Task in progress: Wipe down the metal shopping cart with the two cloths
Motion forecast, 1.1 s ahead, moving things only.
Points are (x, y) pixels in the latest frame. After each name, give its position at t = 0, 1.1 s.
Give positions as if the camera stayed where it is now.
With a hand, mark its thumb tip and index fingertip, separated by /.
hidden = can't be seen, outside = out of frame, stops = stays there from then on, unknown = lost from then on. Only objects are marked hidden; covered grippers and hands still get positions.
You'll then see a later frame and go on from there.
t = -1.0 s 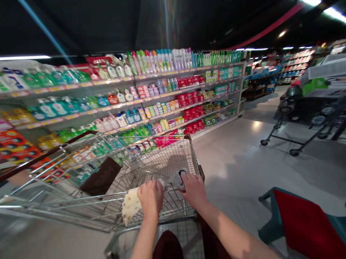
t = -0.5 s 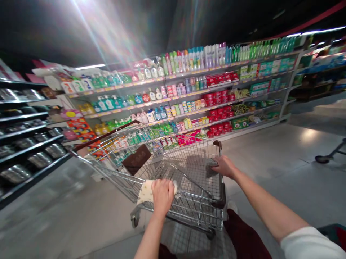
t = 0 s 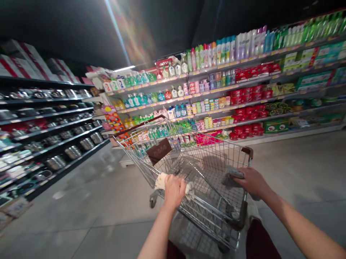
metal shopping cart: (187, 173) (194, 176)
cream dotted cloth: (164, 183) (160, 170)
gray cloth: (232, 176) (231, 183)
left hand: (183, 180)/(183, 189) (158, 184)/(162, 178)

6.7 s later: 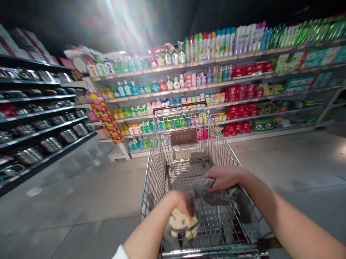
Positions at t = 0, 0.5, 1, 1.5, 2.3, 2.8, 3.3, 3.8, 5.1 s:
metal shopping cart: (189, 183) (189, 182) (188, 173) (187, 172) (186, 165) (190, 167) (189, 164) (191, 165) (192, 161)
cream dotted cloth: (183, 223) (177, 197) (171, 204) (176, 182) (177, 177) (191, 214) (175, 213) (173, 217) (180, 216)
gray cloth: (216, 194) (219, 219) (210, 203) (208, 174) (206, 172) (218, 174) (216, 174) (180, 192) (199, 205)
left hand: (190, 218)/(191, 215) (182, 182)/(182, 184) (164, 200)/(165, 204) (172, 178)/(171, 181) (170, 175)/(170, 177) (197, 199)/(189, 189) (184, 201)/(174, 199) (179, 200)/(172, 196) (187, 199)/(184, 197)
right hand: (214, 192)/(211, 192) (224, 228)/(227, 226) (216, 208)/(218, 210) (211, 175)/(211, 177) (209, 173)/(209, 174) (222, 178)/(221, 177) (219, 181)/(219, 179) (190, 193)/(184, 190) (206, 210)/(199, 208)

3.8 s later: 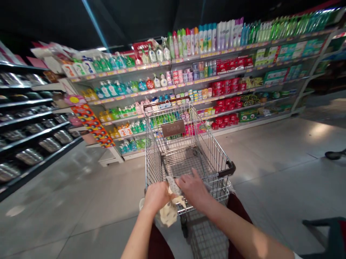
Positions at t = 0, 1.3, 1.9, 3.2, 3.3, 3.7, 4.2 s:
cream dotted cloth: (170, 210) (176, 208) stops
gray cloth: (174, 186) (193, 195) (216, 182) (232, 194) (230, 199) (214, 186) hidden
left hand: (174, 194)/(167, 191) (181, 192)/(178, 190) stops
right hand: (183, 186)/(178, 184) (199, 199)/(193, 198) (228, 195)/(217, 188) (230, 202)/(226, 194) (231, 208)/(226, 199) (214, 197)/(207, 191) unknown

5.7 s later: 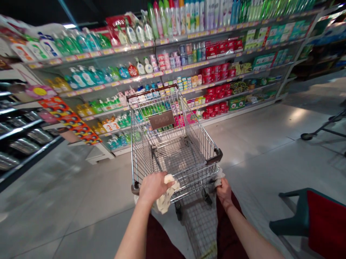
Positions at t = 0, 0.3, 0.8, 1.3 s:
gray cloth: (217, 178) (217, 185) (204, 191) (187, 199)
right hand: (218, 181)/(216, 180) (218, 188)/(218, 187) unknown

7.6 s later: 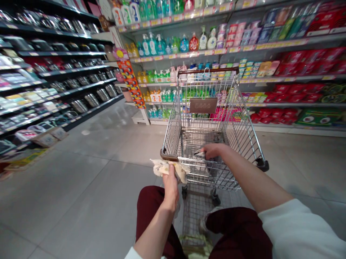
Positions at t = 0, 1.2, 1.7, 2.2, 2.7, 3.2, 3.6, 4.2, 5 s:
cream dotted cloth: (170, 170) (189, 166) (210, 168) (169, 163) (177, 163) (188, 153) (164, 157) (164, 162) (164, 163)
gray cloth: (204, 163) hidden hidden (205, 164) (206, 165) (203, 165) (201, 161) (205, 166) (215, 173)
left hand: (172, 165)/(173, 164) (188, 157)/(184, 156) (207, 168)/(209, 161) (202, 160)/(194, 161) (196, 157)/(192, 162) (181, 149)/(181, 144) (189, 154)/(183, 161) (189, 154)/(187, 160) (189, 155)/(187, 161)

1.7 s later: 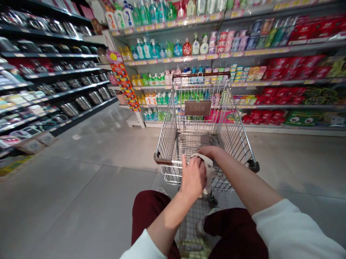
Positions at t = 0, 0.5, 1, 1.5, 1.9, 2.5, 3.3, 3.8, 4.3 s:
cream dotted cloth: (205, 170) (165, 167) (173, 166) (183, 156) (159, 161) (160, 166) stops
gray cloth: hidden (201, 166) (202, 167) (199, 167) (197, 163) (201, 169) (210, 175) (206, 174) (223, 177)
left hand: (203, 170)/(204, 163) (198, 163)/(190, 164) (192, 159)/(188, 165) (176, 153)/(176, 147) (185, 157)/(179, 164) (185, 157)/(182, 163) stops
right hand: (201, 161)/(200, 163) (203, 163)/(199, 162) (204, 163)/(199, 162) (204, 162)/(196, 160) (202, 162)/(197, 161) (202, 166)/(198, 167) (212, 176)/(207, 178) (205, 178)/(201, 177) (220, 178)/(218, 177)

